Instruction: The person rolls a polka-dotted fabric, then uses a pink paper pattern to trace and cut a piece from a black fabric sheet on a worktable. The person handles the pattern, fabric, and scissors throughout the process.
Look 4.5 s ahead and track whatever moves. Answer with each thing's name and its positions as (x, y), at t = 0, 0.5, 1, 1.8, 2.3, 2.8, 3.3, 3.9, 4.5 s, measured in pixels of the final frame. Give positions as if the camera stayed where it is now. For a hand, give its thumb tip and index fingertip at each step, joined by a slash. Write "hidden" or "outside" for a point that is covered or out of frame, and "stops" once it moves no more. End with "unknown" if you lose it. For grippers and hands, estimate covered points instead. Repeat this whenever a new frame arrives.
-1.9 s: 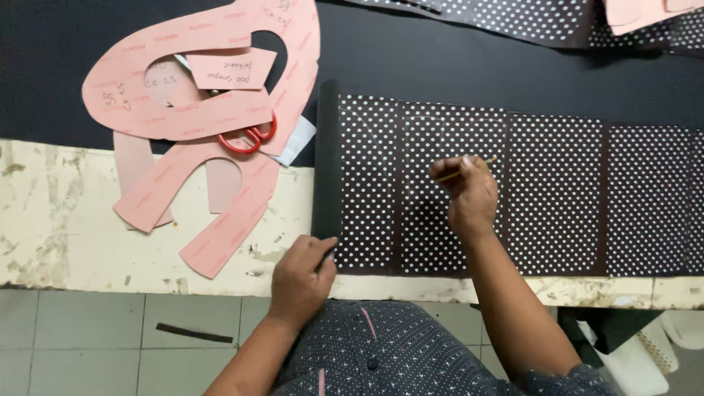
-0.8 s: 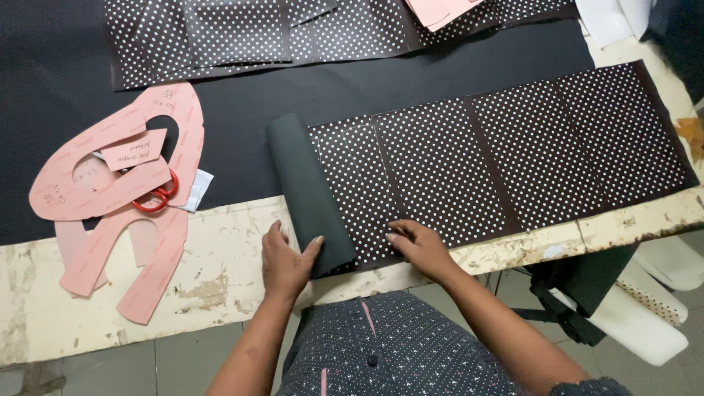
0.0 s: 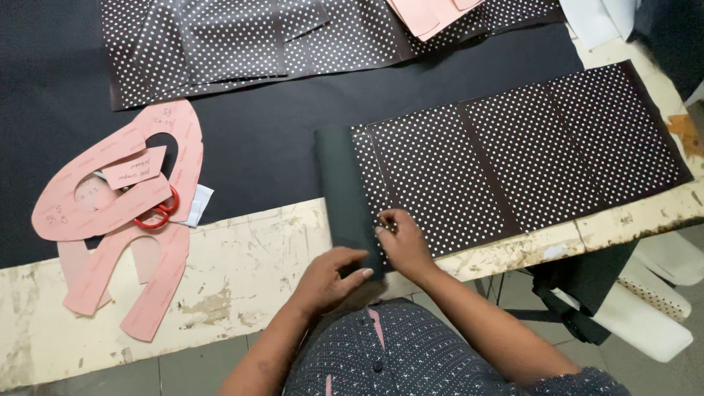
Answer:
polka-dot fabric strip with dark green backing: (484, 171) (503, 176) (528, 162) (545, 161) (441, 214) (440, 224) (418, 230) (345, 194) (376, 197)
thin yellow marking pen: (384, 224) (389, 229) (419, 216) (480, 172) (392, 218) (407, 243) (509, 235) (413, 124) hidden
left hand: (364, 267)/(357, 244) (356, 252)/(365, 235) (325, 244)/(328, 236) (328, 242)/(330, 233) (305, 262)/(308, 249) (387, 242)/(371, 218) (345, 237)/(334, 204) (284, 239)/(261, 202) (279, 178)/(273, 164)
right hand: (377, 227)/(384, 214) (383, 254)/(404, 215) (408, 245)/(430, 208) (474, 187)/(486, 177) (380, 232)/(391, 224) (391, 253)/(398, 239) (491, 244)/(505, 244) (402, 145)/(416, 124) (354, 190)/(369, 171)

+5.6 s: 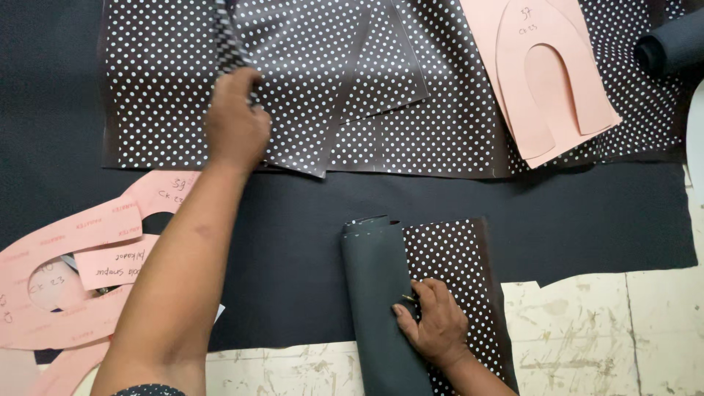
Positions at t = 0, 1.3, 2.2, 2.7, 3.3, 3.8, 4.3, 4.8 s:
stack of polka-dot fabric sheets: (368, 88) (361, 90) (357, 93) (353, 97) (351, 97) (371, 100) (358, 103) (359, 98)
thin yellow marking pen: (409, 297) (413, 301) (414, 302) (415, 305) (414, 308) (416, 307) (414, 311) (412, 304)
left hand: (253, 100)/(257, 77) (179, 80)/(176, 91) (231, 145)/(221, 111) (139, 122)/(113, 90) (150, 99)/(87, 93) (264, 111)/(266, 93) (178, 80)/(101, 71) (187, 92)/(188, 96)
right hand: (397, 307)/(416, 283) (401, 310)/(419, 285) (403, 311)/(420, 287) (403, 314)/(422, 289) (403, 315)/(420, 291) (405, 315)/(422, 290) (403, 320)/(421, 294) (402, 312)/(420, 287)

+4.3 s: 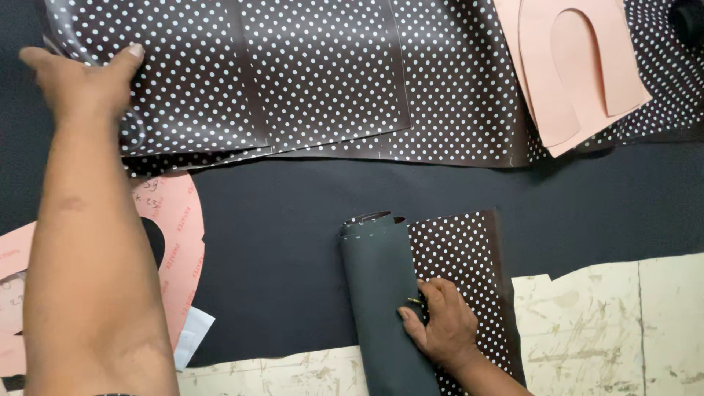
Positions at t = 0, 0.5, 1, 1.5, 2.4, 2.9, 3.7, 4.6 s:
polka-dot fabric strip with dark green backing: (424, 303) (419, 301) (412, 287) (632, 279) (301, 317) (289, 363) (303, 320) (330, 332)
stack of polka-dot fabric sheets: (352, 77) (353, 72) (341, 143) (348, 228) (370, 247) (358, 282) (381, 240) (398, 263)
pink card with U-shaped pattern marked 37: (572, 61) (572, 61) (609, 97) (636, 177) (539, 124) (533, 154) (540, 126) (539, 132)
thin yellow marking pen: (415, 300) (413, 293) (392, 294) (360, 314) (300, 351) outside (325, 375) (361, 379)
left hand: (138, 49)/(39, 39) (147, 67)/(149, 70) (153, 248)/(139, 217) (211, 381)/(202, 352) (286, 393)/(308, 378) outside (316, 360)/(311, 355) (321, 384)/(328, 371)
right hand: (403, 310)/(421, 283) (402, 302)/(420, 276) (369, 314)/(394, 272) outside (314, 352)/(308, 333) outside (331, 389)/(332, 356) outside/(372, 375)

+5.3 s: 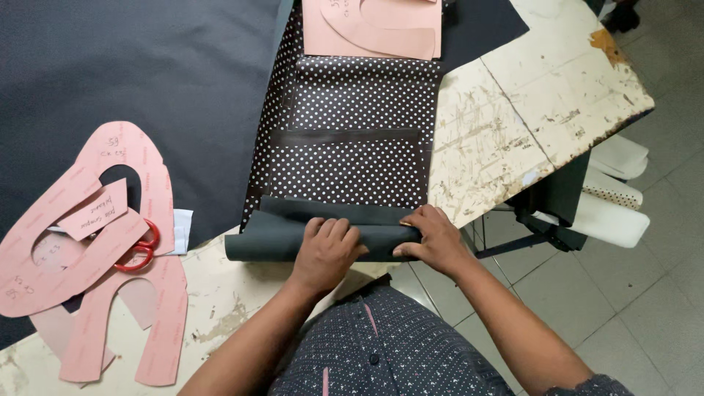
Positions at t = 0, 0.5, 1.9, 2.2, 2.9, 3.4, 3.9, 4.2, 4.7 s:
stack of polka-dot fabric sheets: (347, 148) (351, 147) (358, 174) (357, 168) (360, 183) (359, 179) (369, 146) (371, 140) (375, 117)
pink card with U-shaped pattern marked 37: (372, 24) (382, 16) (393, 95) (394, 92) (394, 117) (400, 107) (545, 69) stops
thin yellow marking pen: (406, 224) (390, 256) (407, 241) (397, 252) hidden hidden (530, 156) (414, 240) (409, 196)
left hand: (363, 251)/(354, 232) (350, 247)/(340, 236) (335, 260)/(327, 229) (335, 256)/(346, 220) (342, 255)/(348, 226) (342, 257)/(350, 217) (359, 267)/(362, 233) (362, 236)/(358, 210) (348, 239)/(346, 205)
right hand: (397, 252)/(407, 221) (397, 266)/(392, 229) (397, 266)/(405, 224) (403, 274)/(399, 222) (427, 162)/(463, 135) (447, 141)/(460, 129) (507, 146)/(527, 137) (412, 262)/(408, 226) (403, 214)/(415, 169)

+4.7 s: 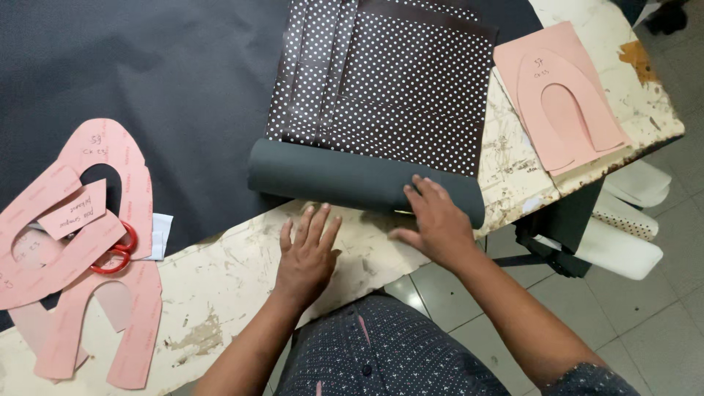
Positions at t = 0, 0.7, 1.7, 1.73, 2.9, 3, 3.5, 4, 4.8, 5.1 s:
stack of polka-dot fabric sheets: (374, 126) (379, 156) (390, 90) (389, 92) (428, 190) (384, 148) (127, 328) outside outside outside
thin yellow marking pen: (404, 212) (414, 229) (407, 118) (405, 118) hidden hidden hidden outside hidden hidden
left hand: (336, 253)/(336, 218) (334, 271)/(339, 240) (340, 253)/(330, 222) (343, 250)/(331, 221) (347, 265)/(311, 211) (335, 295)/(293, 232) outside outside outside outside
right hand: (396, 230)/(412, 184) (408, 265)/(406, 219) (404, 150)/(418, 121) (402, 153)/(416, 122) (395, 200)/(378, 183) (370, 204)/(356, 190) (272, 336)/(245, 316) outside outside outside

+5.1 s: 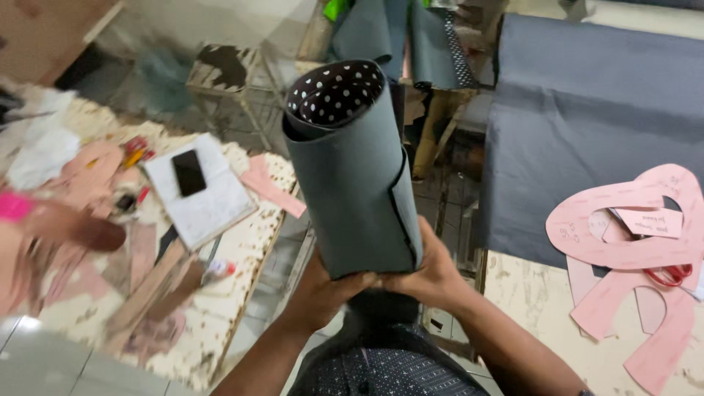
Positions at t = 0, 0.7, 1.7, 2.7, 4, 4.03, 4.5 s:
stack of polka-dot fabric sheets: (352, 176) (386, 2) (405, 40) stops
pink U-shaped pattern marked 38: (611, 225) (611, 225) (611, 225) (611, 225) (605, 247) (603, 257) (594, 262)
thin yellow marking pen: hidden hidden (537, 239) (653, 347) hidden hidden hidden
left hand: (372, 272)/(367, 236) (339, 128)/(334, 125) (382, 216)/(388, 208) (536, 293)/(536, 260) (577, 291)/(547, 279) (578, 290)/(553, 278) (561, 284)/(559, 269)
right hand: (372, 284)/(389, 217) (420, 37)/outside (521, 230)/(540, 232) (636, 339)/(651, 336) (642, 301)/(632, 290) (641, 310)/(630, 299) (646, 243)/(675, 241)

